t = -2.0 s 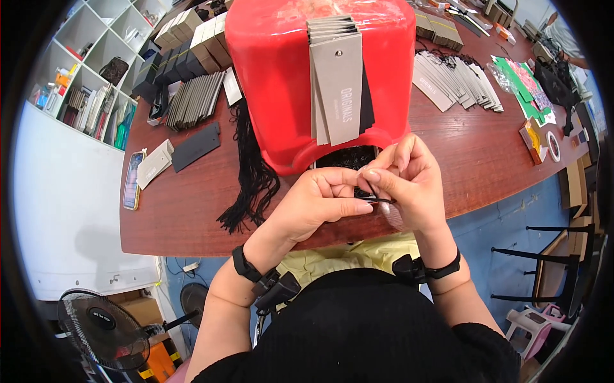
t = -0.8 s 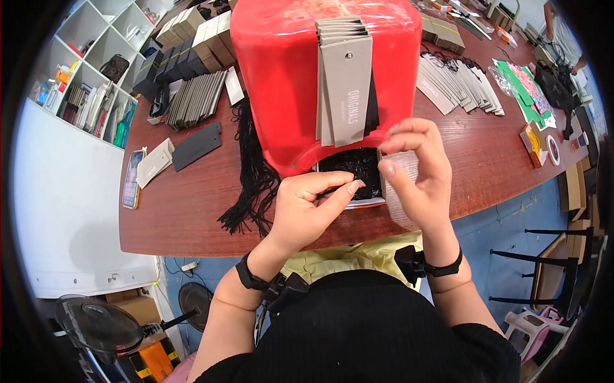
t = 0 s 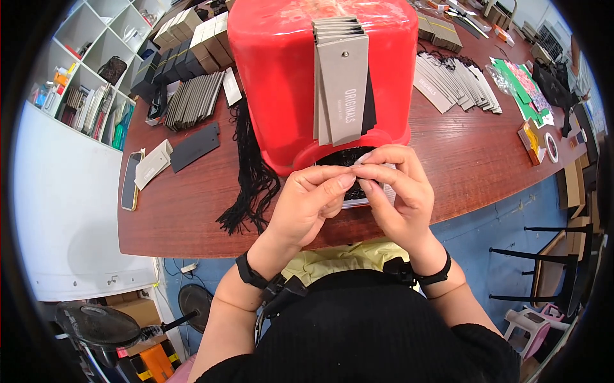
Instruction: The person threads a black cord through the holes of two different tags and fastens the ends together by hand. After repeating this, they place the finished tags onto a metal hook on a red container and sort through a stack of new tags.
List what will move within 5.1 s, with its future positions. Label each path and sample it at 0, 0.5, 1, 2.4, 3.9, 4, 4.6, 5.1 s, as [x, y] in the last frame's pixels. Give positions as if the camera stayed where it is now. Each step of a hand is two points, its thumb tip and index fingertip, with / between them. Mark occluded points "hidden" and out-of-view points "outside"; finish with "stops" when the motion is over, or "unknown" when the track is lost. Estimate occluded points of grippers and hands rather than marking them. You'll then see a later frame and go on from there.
black cord: [361, 179] [364, 176] [362, 177] [358, 172] [351, 182] [353, 190] [361, 183] [351, 178]
left hand: [343, 180]/[358, 170] [344, 180]/[350, 165] [345, 179]/[352, 164] [339, 181]/[341, 166] [337, 173]/[344, 167] [334, 169]/[340, 164] [351, 178]/[355, 173] [331, 168]/[331, 157]
right hand: [364, 182]/[363, 168] [374, 173]/[360, 167] [366, 177]/[355, 166] [372, 174]/[370, 172] [355, 199]/[354, 198] [354, 203]/[353, 201] [362, 201]/[362, 182] [381, 195]/[371, 193]

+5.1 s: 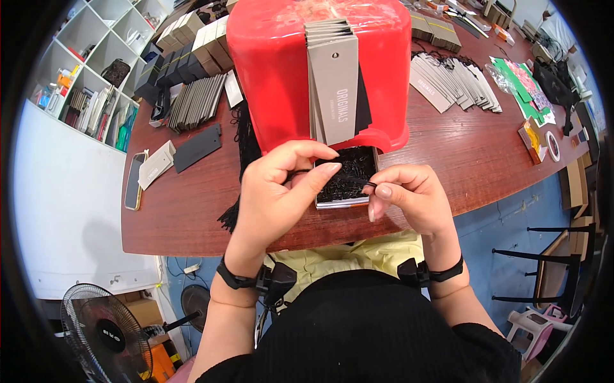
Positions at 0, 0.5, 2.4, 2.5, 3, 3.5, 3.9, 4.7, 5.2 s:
black cord: [347, 176] [325, 180] [317, 248] [321, 238] [356, 208] [387, 179] [395, 178] [395, 182] [376, 116]
left hand: [327, 166]/[327, 155] [280, 145]/[274, 120] [263, 234]/[236, 253] [277, 235]/[250, 252] [394, 241]/[392, 232] [328, 143]/[322, 125] [342, 143]/[334, 133] [344, 142]/[329, 126] [349, 136]/[339, 125]
right hand: [377, 192]/[368, 191] [375, 194]/[368, 179] [385, 242]/[389, 241] [385, 242]/[387, 237] [385, 256]/[367, 210] [401, 189]/[391, 201] [409, 190]/[399, 200] [408, 192]/[397, 203] [394, 130]/[388, 127]

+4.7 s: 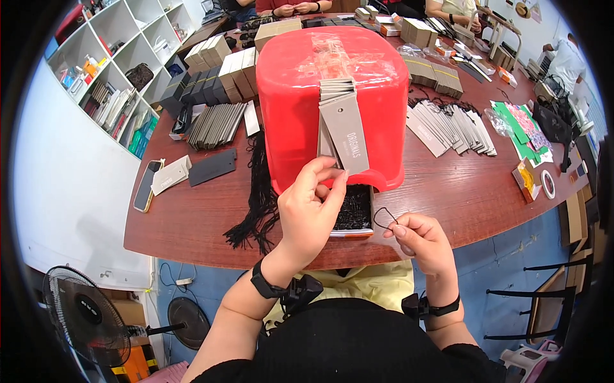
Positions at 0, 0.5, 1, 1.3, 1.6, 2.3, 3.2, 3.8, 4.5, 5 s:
black cord: [385, 216] [372, 158] [371, 183] [348, 136] [356, 122] [357, 140] [355, 184] [419, 181] hidden hidden
grey and black tag pair: [346, 136] [347, 135] [350, 147] [343, 142] [347, 141] [357, 172] [328, 220] [344, 221] [423, 184] [431, 130]
left hand: [343, 178]/[332, 164] [348, 174]/[341, 163] [355, 163]/[354, 160] [346, 159]/[346, 168] [345, 156]/[348, 163] [337, 187]/[349, 159] [331, 223]/[345, 185] [338, 231]/[351, 204] [373, 234]/[378, 202] [268, 208]/[271, 196]
right hand: [396, 225]/[386, 235] [386, 171]/[382, 168] [380, 189]/[378, 186] [372, 153]/[365, 145] [373, 134]/[370, 136] [380, 125]/[362, 136] [374, 197]/[347, 152] [498, 197]/[497, 194] [425, 193]/[422, 202] [430, 132]/[438, 127]

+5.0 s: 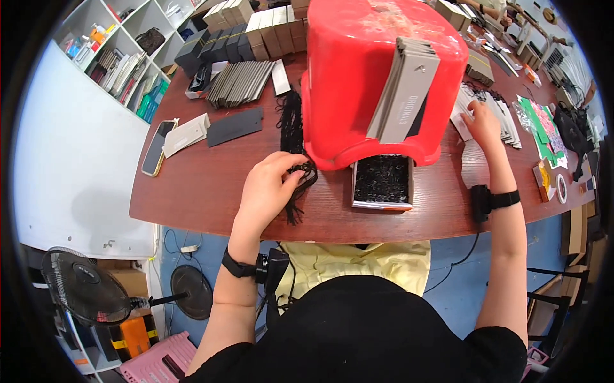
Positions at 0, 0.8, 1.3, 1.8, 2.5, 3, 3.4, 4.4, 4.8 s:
black cord: hidden hidden hidden hidden [311, 209] [330, 200] [331, 204] [327, 191] [349, 217]
bundle of black cords: [293, 144] [293, 153] [292, 155] [294, 154] [294, 153] [294, 149] [294, 149] [291, 150] [292, 157]
left hand: [299, 174]/[303, 160] [293, 210]/[296, 202] [291, 204]/[284, 203] [292, 194]/[295, 188] [310, 227]/[306, 221] [316, 194]/[322, 178] [319, 202]/[326, 195] [306, 203]/[313, 192] [339, 221]/[346, 211]
right hand: [463, 115]/[471, 111] [438, 182]/[438, 176] [427, 198]/[427, 194] [411, 203]/[410, 199] [406, 204]/[405, 199] [392, 187]/[393, 183] [341, 203]/[340, 193] [339, 223]/[345, 216] [355, 221]/[361, 217]

